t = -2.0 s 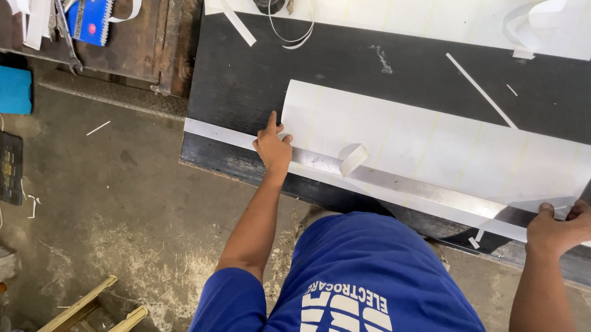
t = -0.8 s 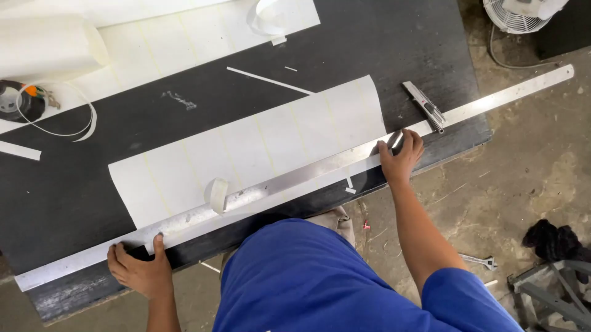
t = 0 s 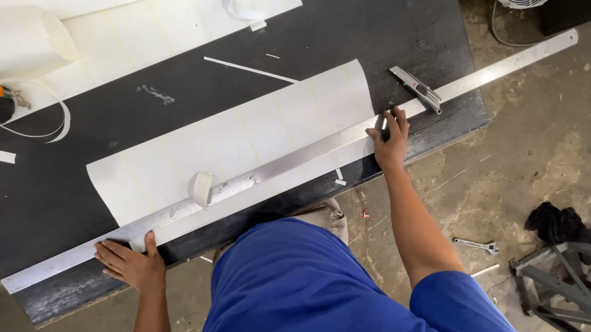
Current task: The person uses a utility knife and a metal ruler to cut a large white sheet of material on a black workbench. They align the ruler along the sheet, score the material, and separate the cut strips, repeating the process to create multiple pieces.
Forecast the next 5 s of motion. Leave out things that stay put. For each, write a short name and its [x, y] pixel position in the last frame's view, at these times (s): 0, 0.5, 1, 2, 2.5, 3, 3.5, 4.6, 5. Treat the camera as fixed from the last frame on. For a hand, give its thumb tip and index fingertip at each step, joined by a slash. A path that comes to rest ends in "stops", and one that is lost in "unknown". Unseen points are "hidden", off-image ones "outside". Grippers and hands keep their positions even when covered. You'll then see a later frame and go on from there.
long metal ruler: [300, 156] [296, 157] [288, 161] [290, 159] [289, 155] [289, 157] stops
white rectangular sheet: [240, 152] [241, 153] [240, 155] [241, 156] [241, 156] [252, 151] stops
left hand: [150, 233]/[102, 242] [149, 233]/[102, 243] [150, 234]/[103, 243] [152, 234]/[104, 242] [151, 234]/[104, 240] [145, 229]/[111, 232] [144, 217]/[120, 218] [144, 218]/[119, 220] [149, 227]/[109, 230]

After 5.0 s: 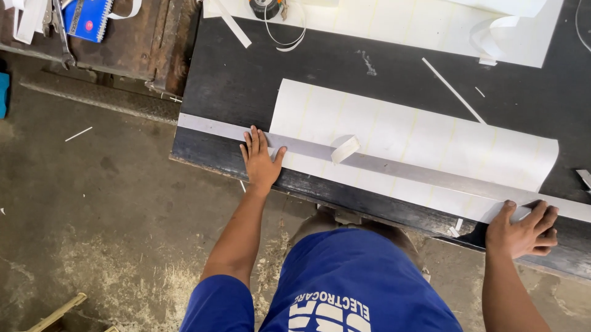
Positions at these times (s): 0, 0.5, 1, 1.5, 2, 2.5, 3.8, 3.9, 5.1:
long metal ruler: [434, 177] [436, 175] [435, 174] [420, 177] [415, 178] [406, 166] stops
white rectangular sheet: [402, 150] [404, 149] [404, 149] [386, 148] [389, 144] stops
gray utility knife: [585, 180] [585, 180] [585, 180] [585, 180] [585, 180] outside [298, 122] [299, 122] [310, 130]
curled white strip: [345, 149] [345, 149] [345, 149] [345, 149] [345, 149] [350, 137] [372, 90] stops
left hand: [284, 148]/[260, 130] [286, 142]/[259, 120] [287, 138]/[260, 117] [293, 141]/[274, 133] [293, 139]/[274, 133] [355, 143]/[352, 126] [346, 157]/[289, 139] stops
right hand: [515, 203]/[544, 202] [515, 201]/[545, 201] [515, 199]/[545, 200] [506, 201]/[539, 199] [513, 199]/[539, 198] [590, 206]/outside [303, 126]/[293, 117] [303, 125]/[293, 117] [313, 131]/[303, 125]

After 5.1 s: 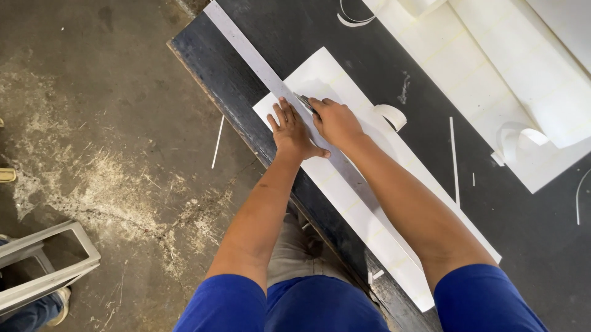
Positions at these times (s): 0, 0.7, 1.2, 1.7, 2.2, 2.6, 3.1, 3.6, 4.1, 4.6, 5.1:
long metal ruler: [362, 188] [362, 188] [362, 188] [362, 188] [362, 188] [362, 188] [362, 188] [389, 223] [387, 233] [381, 223] [381, 227]
gray utility knife: [314, 110] [340, 144] [377, 189] [421, 244] [466, 292] [494, 325] outside [515, 331] outside [494, 314] [495, 325]
left hand: [329, 159]/[290, 108] [325, 156]/[301, 122] [361, 193]/[327, 151] [365, 198]/[327, 152] [363, 195]/[324, 151] [364, 196]/[326, 151] [362, 195]/[325, 150] [363, 196]/[328, 151] [333, 174]/[331, 140] [319, 173]/[330, 146] [286, 108]/[286, 90]
right hand: [316, 114]/[311, 103] [342, 150]/[335, 138] [377, 193]/[370, 180] [416, 242]/[408, 225] [457, 289]/[446, 269] [485, 323]/[475, 306] outside/[488, 320] [485, 330]/[505, 331] outside [461, 304]/[484, 313] [427, 248]/[443, 240]

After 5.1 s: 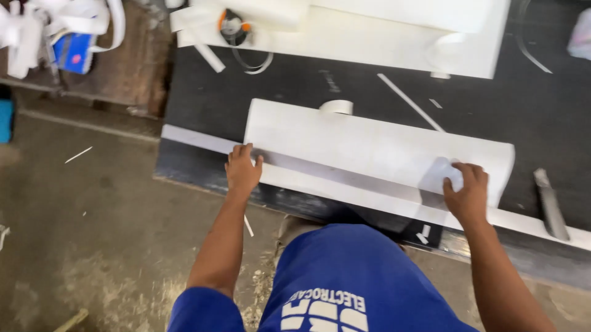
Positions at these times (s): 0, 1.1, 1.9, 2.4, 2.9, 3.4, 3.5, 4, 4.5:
long metal ruler: [402, 191] [334, 174] [336, 178] [329, 173] [325, 170] [319, 167] [318, 166] [375, 181] [414, 188]
white rectangular sheet: [369, 161] [341, 155] [351, 159] [358, 161] [362, 161] [365, 164] [370, 166] [370, 166] [355, 155]
left hand: [261, 159]/[253, 147] [196, 137]/[157, 119] [226, 156]/[233, 136] [224, 149]/[227, 133] [223, 150]/[226, 134] [222, 148]/[223, 135] [223, 149]/[223, 135] [228, 147]/[230, 133] [422, 171]/[430, 169]
right hand: [448, 182]/[455, 166] [256, 137]/[248, 132] [253, 141]/[248, 133] [253, 141]/[248, 136] [251, 141]/[245, 138] [252, 133]/[240, 129] [253, 129]/[236, 122] [285, 127]/[275, 110] [565, 258]/[587, 266]

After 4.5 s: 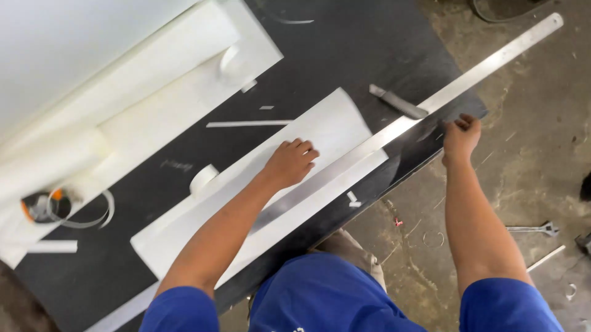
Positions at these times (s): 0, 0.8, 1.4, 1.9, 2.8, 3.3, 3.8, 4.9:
long metal ruler: [319, 181] [328, 166] [324, 175] [313, 176] [323, 168] [312, 169] [315, 166] [301, 157]
gray utility knife: [399, 102] [399, 102] [399, 102] [399, 102] [399, 102] [399, 102] [399, 102] [306, 122]
left hand: [310, 165]/[314, 156] [350, 128]/[361, 127] [342, 124]/[356, 132] [288, 166]/[287, 154] [211, 281]/[175, 282] [207, 281]/[173, 285] [207, 281]/[173, 284] [227, 242]/[185, 271]
right hand: [445, 124]/[460, 116] [471, 67]/[488, 57] [467, 69]/[484, 60] [456, 70]/[488, 50] [364, 160]/[360, 146] [363, 158]/[357, 145] [364, 157]/[358, 144] [322, 124]/[308, 113]

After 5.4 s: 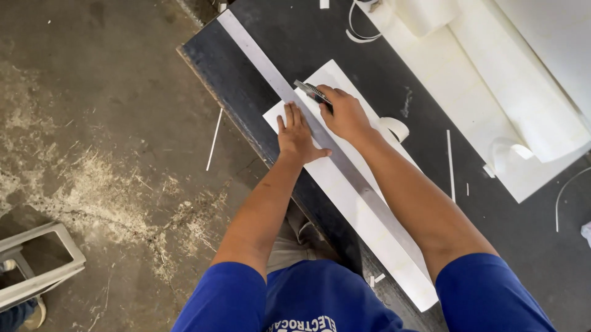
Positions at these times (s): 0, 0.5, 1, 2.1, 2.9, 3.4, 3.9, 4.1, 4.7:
gray utility knife: [316, 95] [313, 97] [322, 108] [355, 155] [409, 214] [387, 188] [375, 180] [379, 184] [417, 233]
left hand: [332, 157]/[300, 111] [334, 157]/[300, 110] [335, 160]/[300, 110] [364, 193]/[327, 149] [375, 205]/[355, 179] [394, 230]/[359, 184] stops
right hand: [321, 104]/[318, 88] [319, 103]/[314, 91] [328, 117]/[321, 104] [364, 167]/[353, 152] [418, 227]/[410, 212] [393, 198]/[389, 181] [380, 189]/[373, 173] [385, 195]/[377, 178] [426, 247]/[415, 228]

